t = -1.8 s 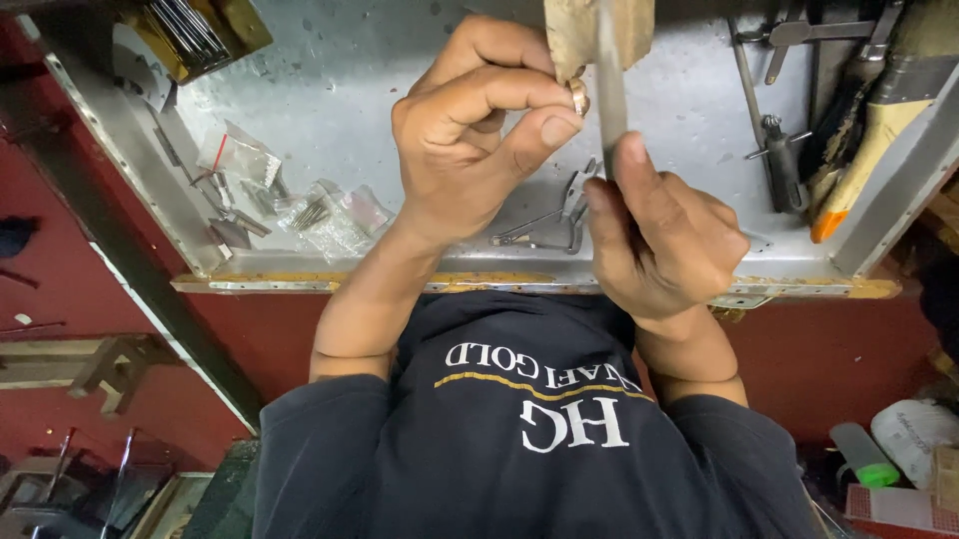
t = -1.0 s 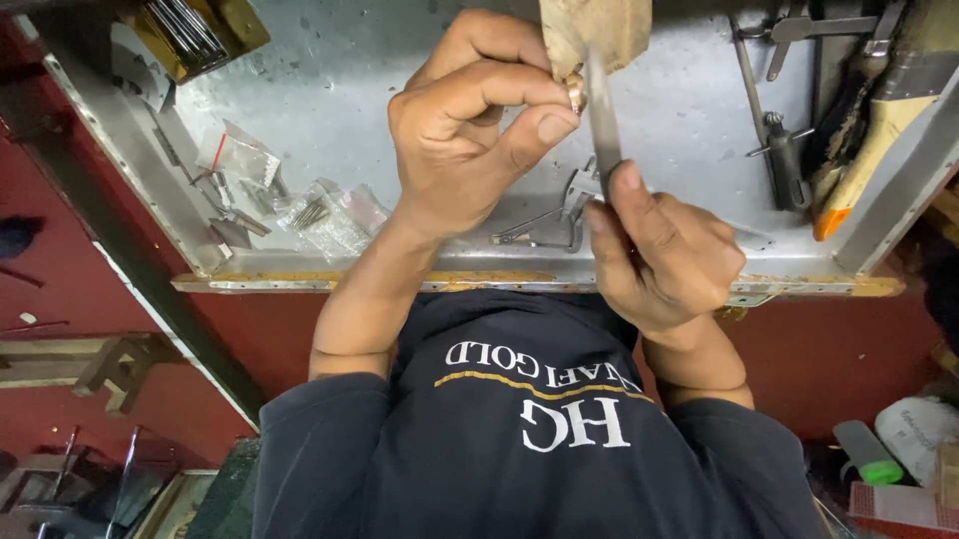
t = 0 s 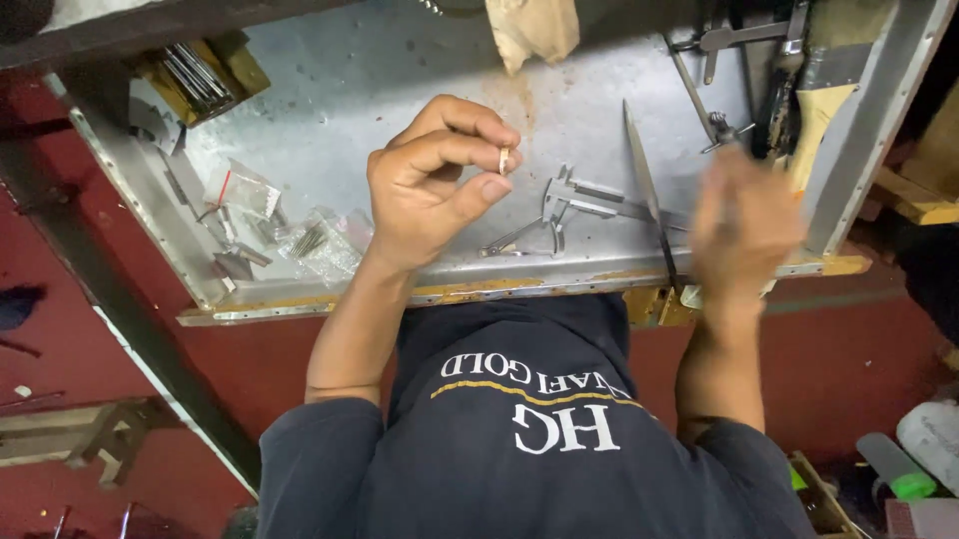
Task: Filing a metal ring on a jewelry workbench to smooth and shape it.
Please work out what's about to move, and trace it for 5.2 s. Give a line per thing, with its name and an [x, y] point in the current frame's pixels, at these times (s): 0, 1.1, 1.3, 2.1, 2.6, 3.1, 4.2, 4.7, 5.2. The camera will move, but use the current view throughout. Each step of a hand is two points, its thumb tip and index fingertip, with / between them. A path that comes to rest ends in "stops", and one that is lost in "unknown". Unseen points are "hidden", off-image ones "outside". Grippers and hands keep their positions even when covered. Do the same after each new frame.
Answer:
small gold ring: [505, 160] [485, 192] [482, 196] [481, 191] [496, 208] [537, 208] [501, 73] [509, 77] [502, 71]
tapered metal hand file: [655, 210] [655, 210] [655, 210] [638, 211] [596, 229] [583, 189] [550, 122] [569, 158] [561, 131]
wide paintbrush with orange tip: [826, 90] [585, 191] [712, 80] [698, 109] stops
left hand: [510, 180]/[504, 165] [488, 170]/[496, 163] [487, 215]/[487, 197] [451, 187]/[487, 164] [484, 225]/[498, 202] [534, 226]/[529, 184] [497, 78]/[485, 60] [505, 76]/[491, 62] [498, 69]/[490, 67]
right hand: [720, 163]/[727, 154] [638, 204]/[635, 181] [725, 125]/[723, 98] [660, 215]/[672, 204] [622, 219]/[622, 196] [554, 205]/[559, 192] [570, 182]/[579, 162] [578, 206]/[586, 190] [576, 180]/[578, 164]

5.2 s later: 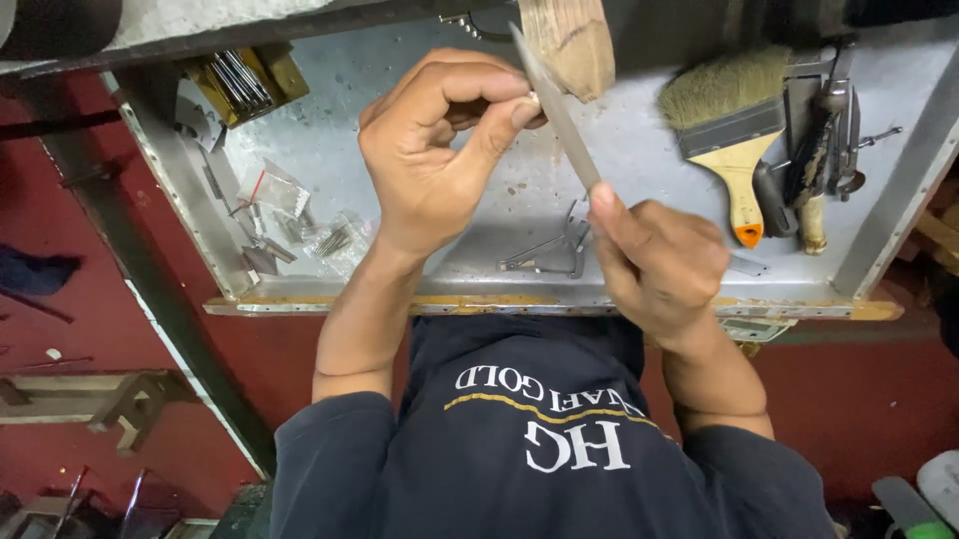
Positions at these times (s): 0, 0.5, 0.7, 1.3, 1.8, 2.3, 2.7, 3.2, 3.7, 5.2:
tapered metal hand file: [587, 172] [595, 172] [597, 184] [600, 196] [593, 180] [585, 161] [593, 164] [588, 193] [582, 162] [583, 160]
left hand: [530, 98]/[522, 95] [531, 96]/[523, 93] [536, 98]/[526, 90] [535, 98]/[524, 90] [527, 95]/[520, 88] [522, 95]/[513, 81] [528, 95]/[519, 82] [528, 97]/[520, 79] [521, 93]/[514, 75] [531, 96]/[511, 85]
right hand: [600, 204]/[603, 190] [607, 201]/[611, 188] [606, 210]/[607, 198] [606, 220]/[615, 210] [597, 206]/[597, 194] [598, 186]/[599, 171] [601, 187]/[604, 172] [586, 210]/[593, 205] [593, 187]/[594, 167] [597, 189]/[595, 169]

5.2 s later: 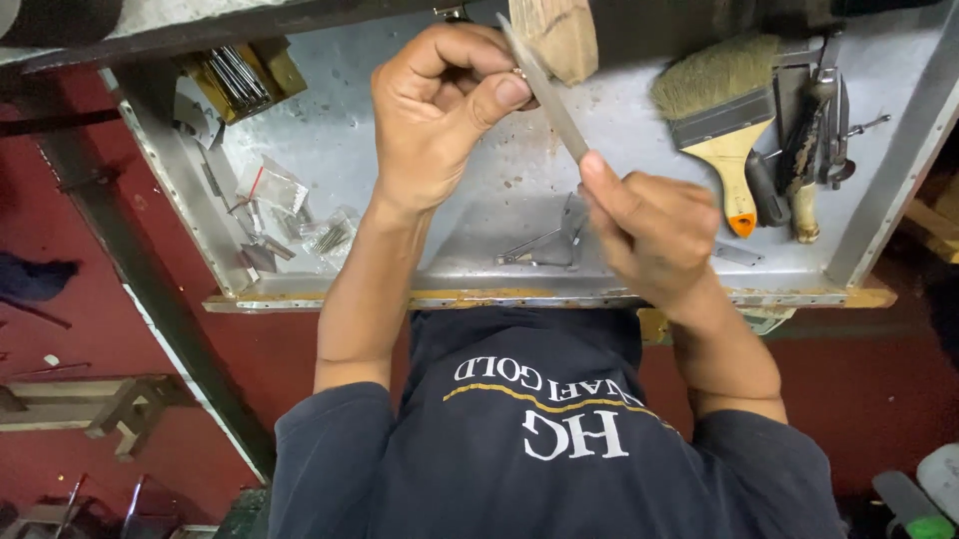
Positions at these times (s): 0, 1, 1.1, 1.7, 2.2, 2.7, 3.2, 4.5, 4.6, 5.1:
small gold ring: [520, 76] [532, 79] [532, 79] [530, 81] [535, 84] [535, 83] [520, 108] [519, 104] [523, 100] [526, 87]
tapered metal hand file: [577, 144] [596, 165] [579, 128] [585, 136] [605, 173] [591, 157] [752, 153] [630, 172] [620, 176] [610, 186]
left hand: [525, 83]/[505, 73] [531, 84]/[516, 66] [528, 80]/[511, 69] [533, 76]/[513, 73] [533, 80]/[522, 75] [537, 78]/[522, 73] [514, 115]/[504, 97] [532, 123]/[495, 83] [533, 112]/[509, 86] [521, 97]/[507, 73]
right hand: [592, 178]/[589, 158] [603, 196]/[611, 179] [611, 169]/[597, 150] [605, 175]/[597, 156] [614, 203]/[620, 190] [605, 187]/[601, 174] [713, 168]/[728, 183] [631, 205]/[649, 176] [628, 217]/[639, 187] [623, 219]/[631, 203]

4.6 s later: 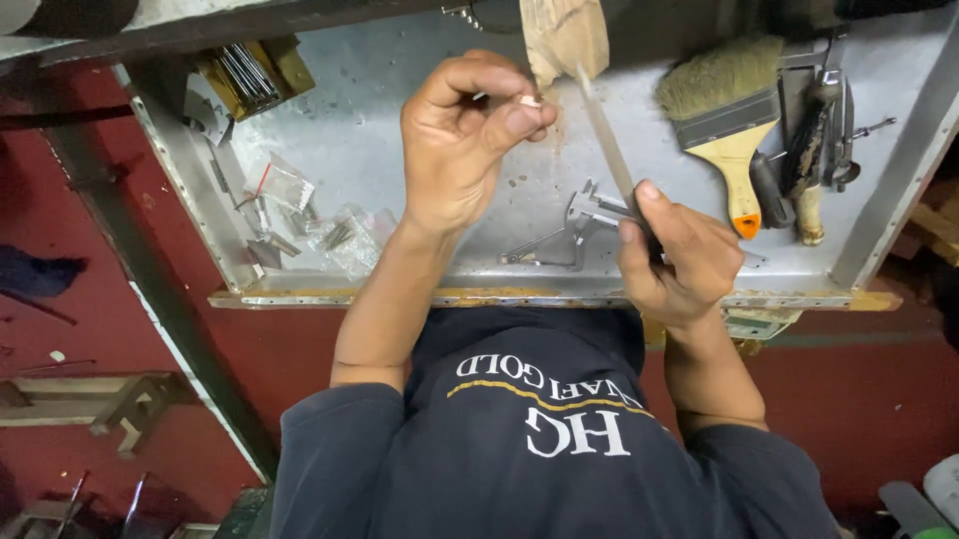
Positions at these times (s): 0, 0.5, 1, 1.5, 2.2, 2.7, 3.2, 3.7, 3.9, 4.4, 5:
small gold ring: [530, 103] [534, 90] [531, 87] [537, 90] [535, 94] [536, 95] [533, 91] [584, 215] [586, 196] [539, 91] [539, 83]
tapered metal hand file: [625, 180] [616, 189] [598, 168] [608, 183] [606, 187] [606, 187] [595, 160] [636, 178] [640, 170] [606, 192] [614, 177]
left hand: [540, 115]/[517, 89] [529, 100]/[516, 77] [534, 89]/[516, 74] [539, 91]/[521, 77] [538, 92]/[519, 82] [541, 92]/[523, 82] [537, 93]/[525, 80] [571, 206]/[574, 183] [588, 212]/[588, 182] [521, 91]/[532, 102] [527, 81]/[527, 97]
right hand: [632, 220]/[644, 191] [627, 223]/[636, 206] [617, 197]/[614, 181] [619, 208]/[623, 195] [620, 211]/[620, 200] [621, 210]/[620, 200] [620, 190]/[609, 175] [603, 207]/[598, 196] [608, 187]/[601, 173] [621, 235]/[627, 192] [635, 222]/[641, 186]

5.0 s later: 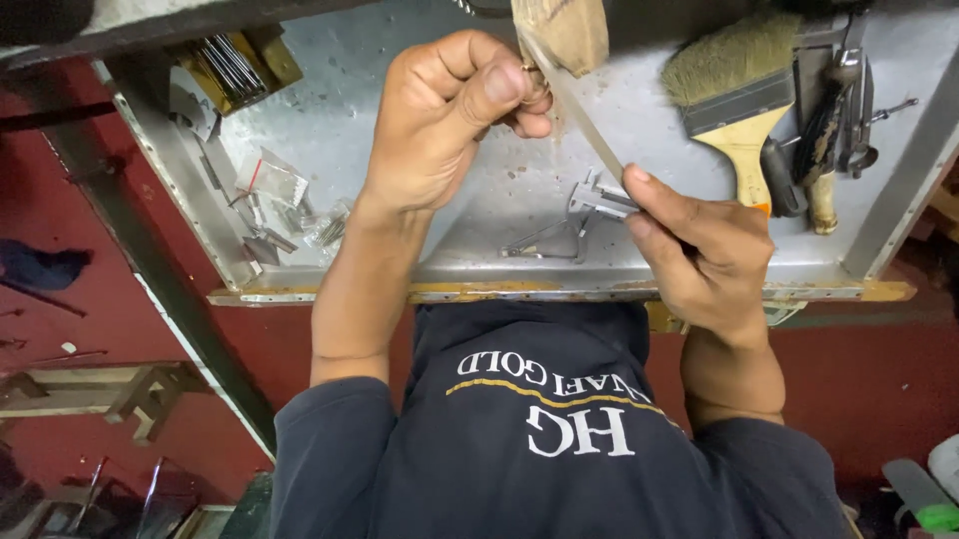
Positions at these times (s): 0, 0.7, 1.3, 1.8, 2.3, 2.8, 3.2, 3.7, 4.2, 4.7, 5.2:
small gold ring: [533, 75] hidden hidden [504, 111] [529, 89] [533, 83] [533, 79] [526, 82] [518, 79] [521, 74] [523, 68]
tapered metal hand file: [616, 169] [541, 273] [518, 288] [652, 253] [614, 200] [613, 193] [624, 187] [616, 201] [602, 180] [594, 147] [607, 185]
left hand: [521, 74]/[522, 90] [487, 70]/[454, 71] [484, 69]/[460, 68] [507, 131]/[501, 116] [513, 104]/[518, 97] [523, 103]/[509, 71] [521, 85]/[513, 68] [525, 83]/[511, 73] [515, 79]/[506, 77] [512, 75]/[508, 69] [516, 70]/[513, 65]
right hand: [638, 216]/[644, 179] [560, 288]/[564, 269] [541, 300]/[540, 284] [650, 273]/[654, 254] [625, 241]/[639, 205] [625, 238]/[640, 207] [636, 236]/[651, 208] [626, 230]/[637, 213] [625, 211]/[615, 195] [622, 176]/[611, 164] [611, 213]/[624, 201]

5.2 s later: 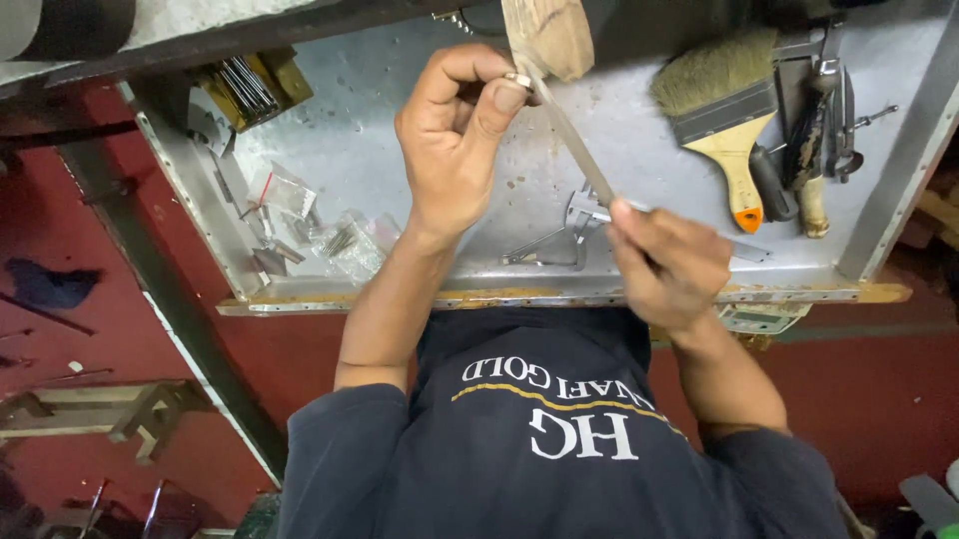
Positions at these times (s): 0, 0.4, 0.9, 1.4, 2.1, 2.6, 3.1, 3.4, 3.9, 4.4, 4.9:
tapered metal hand file: [604, 192] [606, 198] [588, 169] [593, 168] [583, 148] [601, 170] [599, 173] [601, 172] [602, 184] [572, 149] [593, 170]
left hand: [513, 82]/[510, 79] [515, 90]/[513, 82] [514, 87]/[508, 82] [518, 87]/[513, 80] [516, 87]/[501, 89] [522, 88]/[510, 86] [535, 91]/[518, 93] [524, 84]/[512, 88] [526, 91]/[510, 85] [514, 88]/[503, 89] [519, 87]/[507, 80]
right hand: [609, 219]/[620, 205] [615, 229]/[623, 213] [618, 199]/[604, 186] [616, 212]/[609, 183] [609, 188]/[605, 161] [620, 204]/[624, 186] [636, 206]/[626, 193] [616, 214]/[628, 195] [614, 216]/[623, 196] [599, 187]/[595, 167] [605, 204]/[613, 181]

